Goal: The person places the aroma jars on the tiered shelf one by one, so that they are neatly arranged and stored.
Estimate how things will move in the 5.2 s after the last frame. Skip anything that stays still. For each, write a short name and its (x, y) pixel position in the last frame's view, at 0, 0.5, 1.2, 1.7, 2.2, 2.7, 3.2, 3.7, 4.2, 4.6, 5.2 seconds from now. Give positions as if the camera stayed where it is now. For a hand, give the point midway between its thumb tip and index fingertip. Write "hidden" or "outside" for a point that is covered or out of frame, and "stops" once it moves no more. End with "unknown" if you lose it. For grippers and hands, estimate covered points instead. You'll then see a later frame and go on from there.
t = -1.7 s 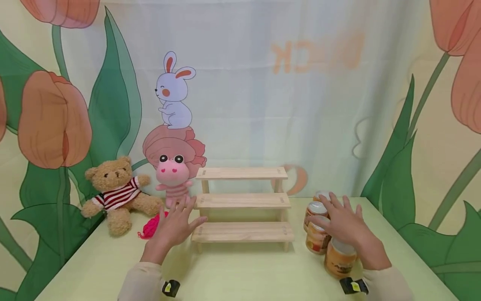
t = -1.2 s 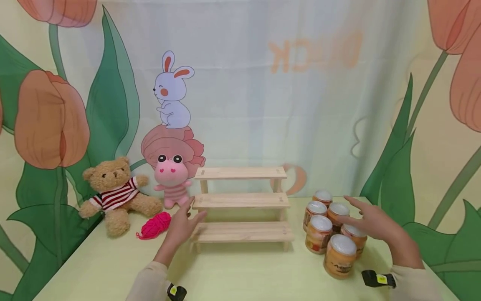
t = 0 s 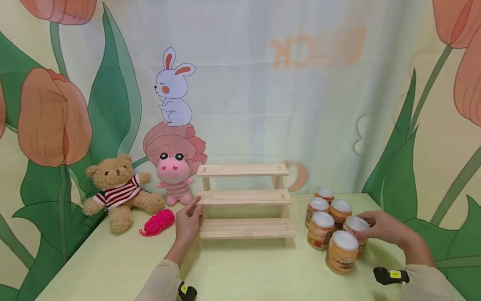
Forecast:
orange aroma jar with white lid: (356, 231) (357, 230) (366, 211) (303, 193) (250, 169) (233, 161) (229, 157) stops
right hand: (344, 221) (345, 221) (352, 200) (297, 180) (245, 158) (232, 151) (230, 147) (254, 150) (311, 180) (345, 194) (332, 203)

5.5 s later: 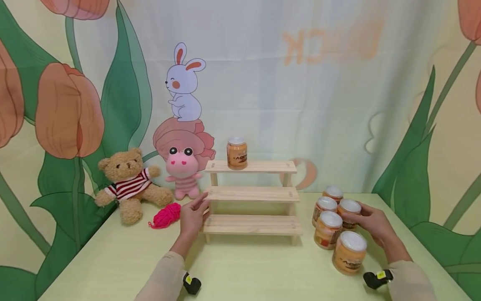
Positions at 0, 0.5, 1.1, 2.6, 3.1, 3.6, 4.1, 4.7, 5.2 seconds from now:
orange aroma jar with white lid: (349, 213) (357, 210) (352, 195) (275, 159) (271, 155) stops
right hand: (338, 201) (347, 196) (345, 182) (270, 149) (267, 144) (272, 142) (287, 152) (322, 196) (332, 215)

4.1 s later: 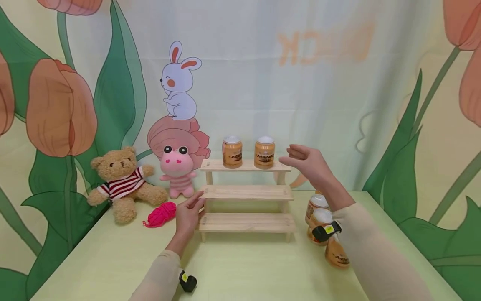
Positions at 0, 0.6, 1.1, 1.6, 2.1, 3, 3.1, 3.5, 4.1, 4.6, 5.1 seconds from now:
orange aroma jar with white lid: (337, 253) (337, 253) (337, 253) (341, 247) (342, 247) (306, 214) (299, 210) (270, 197) (243, 185) (236, 181) (234, 179)
right hand: (282, 151) (315, 194) (325, 212) (334, 231) (334, 232) (302, 201) (294, 197) (266, 185) (239, 175) (233, 170) (233, 168)

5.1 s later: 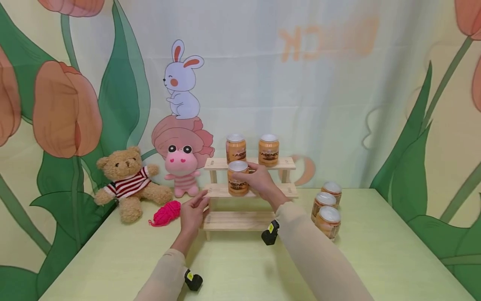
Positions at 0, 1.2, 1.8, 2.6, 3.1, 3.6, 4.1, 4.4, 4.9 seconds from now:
orange aroma jar with white lid: (328, 222) (328, 222) (328, 222) (329, 224) (325, 227) (324, 227) (326, 219) (320, 211) (299, 193)
right hand: (236, 167) (275, 186) (320, 190) (323, 207) (318, 214) (316, 212) (318, 207) (312, 200) (294, 183)

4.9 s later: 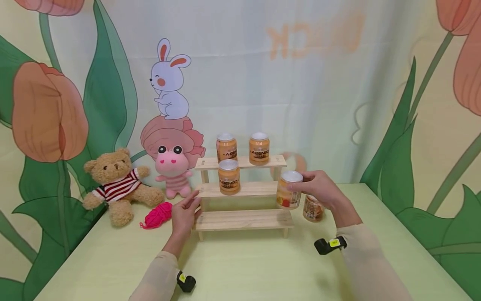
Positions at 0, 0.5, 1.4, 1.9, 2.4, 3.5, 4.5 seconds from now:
orange aroma jar with white lid: (289, 190) (272, 183) (261, 177) stops
right hand: (284, 180) (267, 173) (255, 166) (255, 166) (272, 171) (316, 187) (304, 193)

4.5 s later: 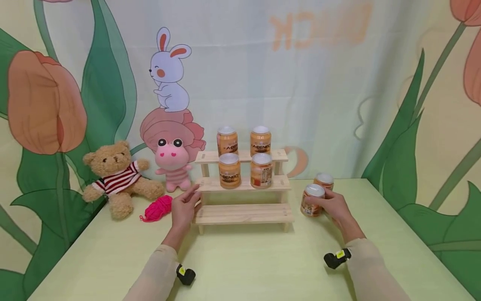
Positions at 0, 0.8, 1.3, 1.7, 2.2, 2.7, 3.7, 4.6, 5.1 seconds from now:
orange aroma jar with white lid: (313, 201) (310, 191) (280, 199) (259, 204) (240, 203) (235, 203) (231, 203) stops
right hand: (304, 188) (303, 179) (274, 187) (253, 193) (235, 192) (230, 192) (232, 191) (300, 183) (326, 179)

